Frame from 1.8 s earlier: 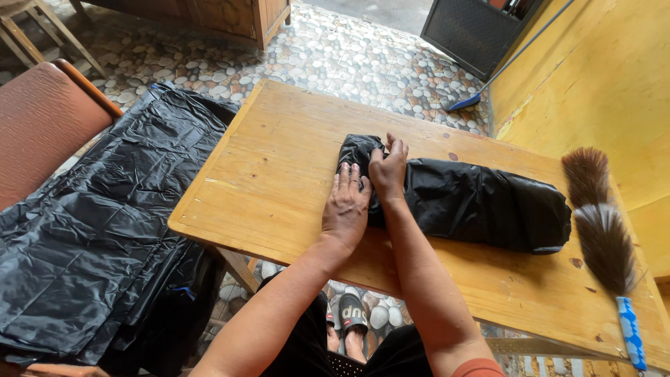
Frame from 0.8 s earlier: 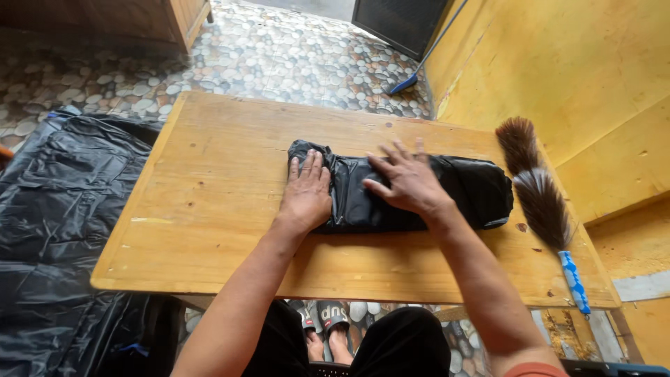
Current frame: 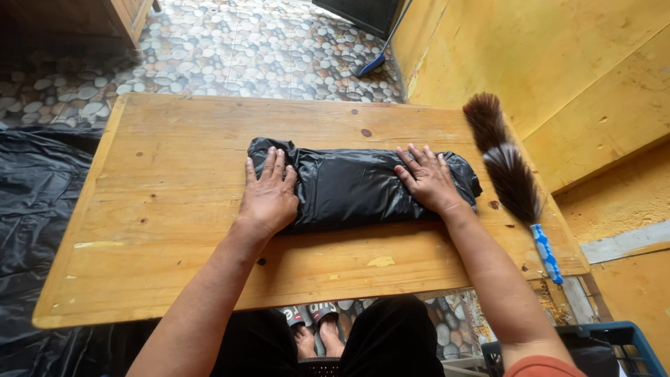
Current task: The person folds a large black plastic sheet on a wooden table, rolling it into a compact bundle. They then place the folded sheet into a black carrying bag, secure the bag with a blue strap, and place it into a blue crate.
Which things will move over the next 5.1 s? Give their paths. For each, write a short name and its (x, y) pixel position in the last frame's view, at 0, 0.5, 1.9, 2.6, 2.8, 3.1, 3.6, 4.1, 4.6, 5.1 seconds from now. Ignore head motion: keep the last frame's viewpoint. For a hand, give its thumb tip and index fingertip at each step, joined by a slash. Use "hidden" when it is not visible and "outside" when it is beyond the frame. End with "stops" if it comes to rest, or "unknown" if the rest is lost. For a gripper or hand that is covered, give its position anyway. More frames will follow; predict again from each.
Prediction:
folded black plastic sheet: (362, 187) (370, 188) (390, 190) (391, 187) (392, 186) (393, 186) (387, 190) stops
left hand: (288, 194)/(292, 170) (288, 192)/(293, 168) (306, 201)/(299, 182) (335, 202)/(335, 180) (337, 206)/(337, 189) (336, 196)/(332, 184) (347, 187)/(345, 170) (351, 184)/(370, 179) (377, 195)/(371, 180) (381, 197)/(372, 180)
right hand: (396, 169)/(396, 150) (297, 194)/(294, 174) (312, 157)/(309, 173) (327, 160)/(317, 150) (316, 157)/(312, 142) (324, 158)/(319, 153) (377, 181)/(375, 163) (386, 179)/(380, 164) (416, 177)/(424, 157) (446, 181)/(481, 180)

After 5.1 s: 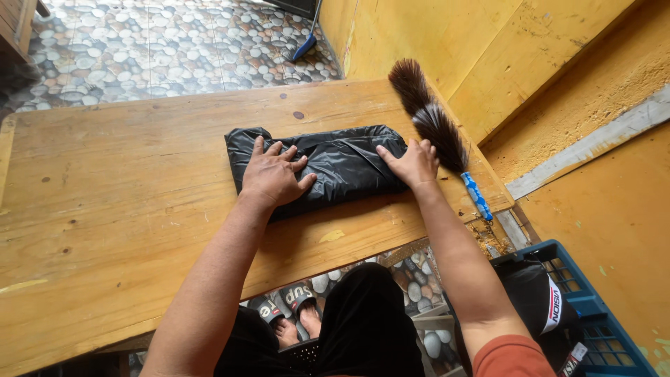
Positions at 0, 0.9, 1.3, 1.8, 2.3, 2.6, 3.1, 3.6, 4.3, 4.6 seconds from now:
folded black plastic sheet: (322, 170) (318, 168) (308, 169) (307, 168) (308, 167) (313, 166) (299, 168) stops
left hand: (317, 174)/(308, 159) (317, 173)/(309, 159) (316, 173)/(308, 158) (316, 172)/(307, 156) (315, 175)/(324, 162) (315, 175)/(325, 162) (314, 176)/(324, 162) (314, 177)/(318, 163) (311, 177)/(318, 149) (310, 177)/(315, 154)
right hand: (378, 148)/(411, 142) (379, 155)/(389, 138) (355, 145)/(368, 147) (358, 155)/(347, 141) (358, 156)/(352, 137) (355, 154)/(383, 142) (348, 147)/(351, 125) (311, 158)/(301, 154) (334, 156)/(329, 138) (336, 156)/(350, 154)

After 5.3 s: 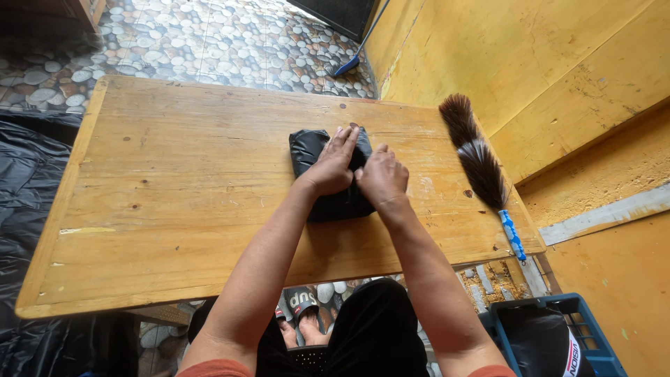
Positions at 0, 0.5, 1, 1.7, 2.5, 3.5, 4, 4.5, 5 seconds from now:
folded black plastic sheet: (333, 176) (323, 171) (320, 173) (301, 181) (307, 172) (317, 169) (323, 175) (328, 180) (324, 181)
left hand: (348, 173)/(358, 129) (325, 134)/(318, 110) (327, 136)/(306, 119) (236, 145)/(234, 148) (304, 203)/(302, 156) (322, 144)/(298, 144) (301, 136)/(293, 155) (324, 136)/(310, 155) (316, 140)/(307, 157)
right hand: (359, 170)/(384, 149) (329, 167)/(347, 149) (322, 177)/(335, 145) (322, 218)/(317, 164) (322, 192)/(311, 154) (316, 127)/(330, 151) (318, 131)/(334, 159) (320, 140)/(331, 160) (319, 136)/(330, 159)

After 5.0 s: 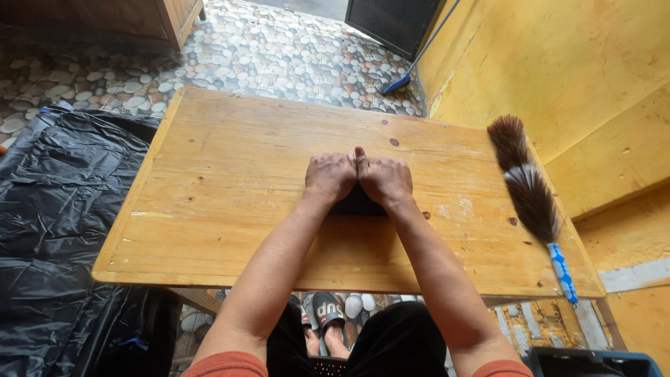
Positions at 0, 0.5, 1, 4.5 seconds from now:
left hand: (353, 153)/(344, 169) (353, 153)/(345, 168) (335, 189)/(323, 166) outside

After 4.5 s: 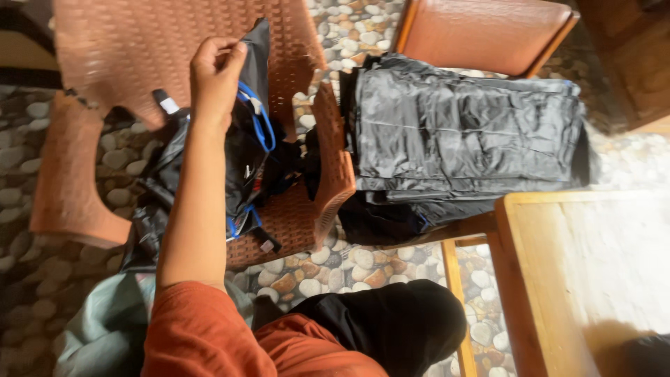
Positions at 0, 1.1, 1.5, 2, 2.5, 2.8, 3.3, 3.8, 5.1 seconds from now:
black carrying bag with blue zipper: (247, 94) (604, 292) (611, 292) (627, 294) outside outside outside outside outside
left hand: (246, 45)/(243, 43) outside (622, 374)/(623, 333) (653, 349)/(647, 339) outside outside outside outside outside

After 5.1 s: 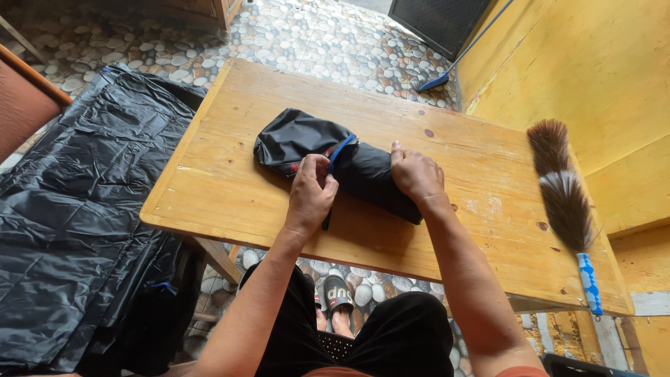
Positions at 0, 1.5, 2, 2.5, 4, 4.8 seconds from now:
folded black plastic sheet: (377, 178) (392, 191) (409, 200) (400, 204) (413, 188) (406, 179)
black carrying bag with blue zipper: (301, 145) (329, 171) (340, 169) (353, 144) (366, 155) (362, 160)
left hand: (329, 177)/(327, 164) (371, 217)/(389, 134) (383, 200)/(397, 120) (385, 161)/(350, 149) (385, 174)/(368, 170) (375, 177)/(377, 183)
right hand: (397, 142)/(395, 159) (389, 148)/(395, 162) (377, 174)/(387, 153) (387, 164)/(404, 152) (390, 190)/(398, 191) (382, 190)/(393, 167)

